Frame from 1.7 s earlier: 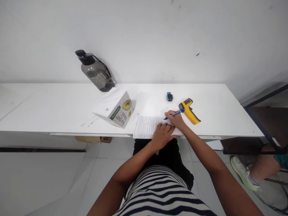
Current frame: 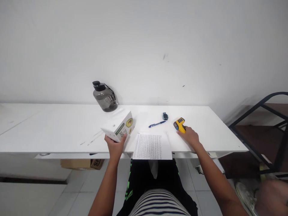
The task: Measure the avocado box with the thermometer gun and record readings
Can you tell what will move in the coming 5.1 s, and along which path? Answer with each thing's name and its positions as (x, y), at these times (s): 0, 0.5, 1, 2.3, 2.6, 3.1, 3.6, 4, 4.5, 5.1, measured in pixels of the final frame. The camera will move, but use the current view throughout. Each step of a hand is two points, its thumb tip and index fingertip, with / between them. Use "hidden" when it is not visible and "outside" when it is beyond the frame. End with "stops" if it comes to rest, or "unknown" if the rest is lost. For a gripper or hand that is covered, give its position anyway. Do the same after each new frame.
white avocado box: (119, 125) (124, 129) (133, 132) (135, 131) (133, 132) (120, 123) stops
yellow thermometer gun: (181, 126) (173, 129) (156, 143) (157, 145) (155, 143) (163, 133) (162, 132) (161, 133) (159, 133) (158, 134)
left hand: (127, 134)/(111, 130) (121, 136)/(114, 132) (130, 141)/(118, 130) (133, 146)/(119, 132) (132, 144)/(118, 132) (125, 132)/(109, 129) (126, 135)/(111, 133) stops
right hand: (179, 131)/(184, 128) (173, 137)/(170, 133) (157, 156)/(154, 144) (160, 157)/(156, 147) (157, 158)/(154, 146) (158, 143)/(160, 133) (157, 142)/(160, 132) (157, 142)/(159, 135) (156, 143)/(158, 133) (155, 144)/(157, 134)

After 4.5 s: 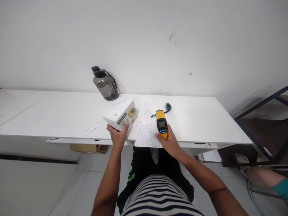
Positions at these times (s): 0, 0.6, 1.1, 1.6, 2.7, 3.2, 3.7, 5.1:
yellow thermometer gun: (162, 124) (160, 124) (160, 125) (161, 124) (184, 118) (185, 121) stops
blue pen: (158, 114) (158, 114) (158, 114) (158, 114) (158, 114) (162, 108) (181, 121) (177, 117)
left hand: (128, 125)/(112, 122) (128, 125)/(112, 122) (128, 126)/(112, 121) (128, 125)/(112, 122) (127, 125)/(110, 122) (157, 143)/(156, 133) (177, 150)/(175, 135) (175, 148)/(175, 135)
right hand: (157, 133)/(160, 124) (156, 134)/(159, 125) (156, 134)/(158, 126) (157, 133)/(160, 124) (174, 119)/(174, 113) (164, 112)/(164, 111) (167, 121)/(167, 122) (168, 121)/(170, 126)

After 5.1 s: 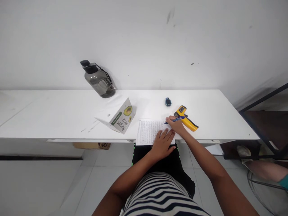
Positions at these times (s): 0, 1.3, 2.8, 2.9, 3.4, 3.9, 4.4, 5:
blue pen: (175, 119) (176, 119) (176, 121) (176, 120) (170, 122) (158, 116) stops
paper record sheet: (153, 132) (153, 132) (153, 132) (153, 132) (153, 132) (153, 132) (153, 132) (162, 135)
right hand: (167, 118)/(169, 123) (167, 118)/(169, 123) (168, 115)/(165, 117) (168, 115)/(165, 117) (166, 118)/(165, 114) (167, 117)/(165, 113) (166, 118)/(163, 113) (180, 122)/(179, 117)

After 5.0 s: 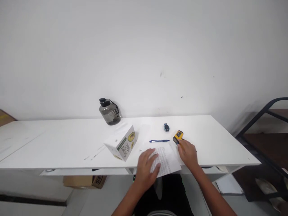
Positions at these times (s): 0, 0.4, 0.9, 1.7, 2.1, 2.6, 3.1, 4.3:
white avocado box: (122, 142) (121, 139) (139, 145) (150, 149) (150, 152) (150, 153) (150, 152) (124, 139)
yellow thermometer gun: (179, 138) (179, 140) (184, 146) (168, 164) (167, 167) (167, 169) (168, 169) hidden
left hand: (157, 164)/(158, 155) (128, 147)/(110, 145) (133, 149)/(126, 142) (142, 155)/(136, 144) (142, 158)/(134, 146) (142, 160)/(134, 147) (142, 160)/(135, 147) (130, 147)/(116, 145)
right hand: (179, 145)/(177, 140) (180, 145)/(183, 139) (184, 153)/(183, 154) (174, 181)/(168, 160) (174, 185)/(168, 162) stops

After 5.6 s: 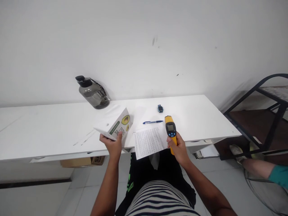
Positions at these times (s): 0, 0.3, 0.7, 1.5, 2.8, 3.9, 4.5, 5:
yellow thermometer gun: (171, 130) (170, 131) (175, 123) (173, 119) (175, 121) stops
blue pen: (153, 122) (153, 122) (153, 122) (153, 122) (168, 122) (167, 126) stops
paper record sheet: (151, 141) (151, 141) (151, 141) (151, 141) (149, 137) (147, 135) stops
left hand: (121, 132)/(106, 132) (122, 132)/(106, 132) (122, 132)/(105, 131) (120, 129)/(99, 128) (164, 152)/(162, 139) stops
right hand: (168, 137)/(168, 136) (168, 137)/(168, 134) (173, 130)/(178, 123) (172, 125)/(175, 119) (162, 118)/(157, 119) (158, 125)/(160, 131) stops

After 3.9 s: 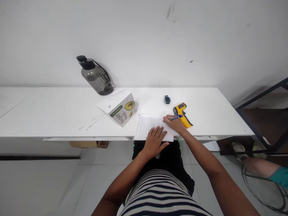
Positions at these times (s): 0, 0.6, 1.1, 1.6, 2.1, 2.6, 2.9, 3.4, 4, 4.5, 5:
blue pen: (174, 118) (174, 118) (174, 117) (174, 118) (174, 118) (174, 118) (175, 117) (176, 119) (159, 113) stops
left hand: (168, 143)/(167, 132) (168, 143)/(167, 132) (168, 143)/(167, 132) (167, 144)/(166, 132) (167, 142)/(166, 132) (167, 142)/(167, 132) (167, 142)/(166, 132) (166, 141)/(167, 132) (166, 141)/(167, 132) (166, 141)/(167, 132) (163, 135)/(165, 128)
right hand: (164, 117)/(166, 123) (165, 117)/(166, 123) (165, 117)/(166, 123) (165, 117)/(168, 123) (165, 117)/(168, 123) (165, 117)/(169, 123) (166, 116)/(168, 123) (165, 114)/(164, 116) (166, 115)/(165, 110) (172, 114)/(172, 111) (175, 114)/(184, 108)

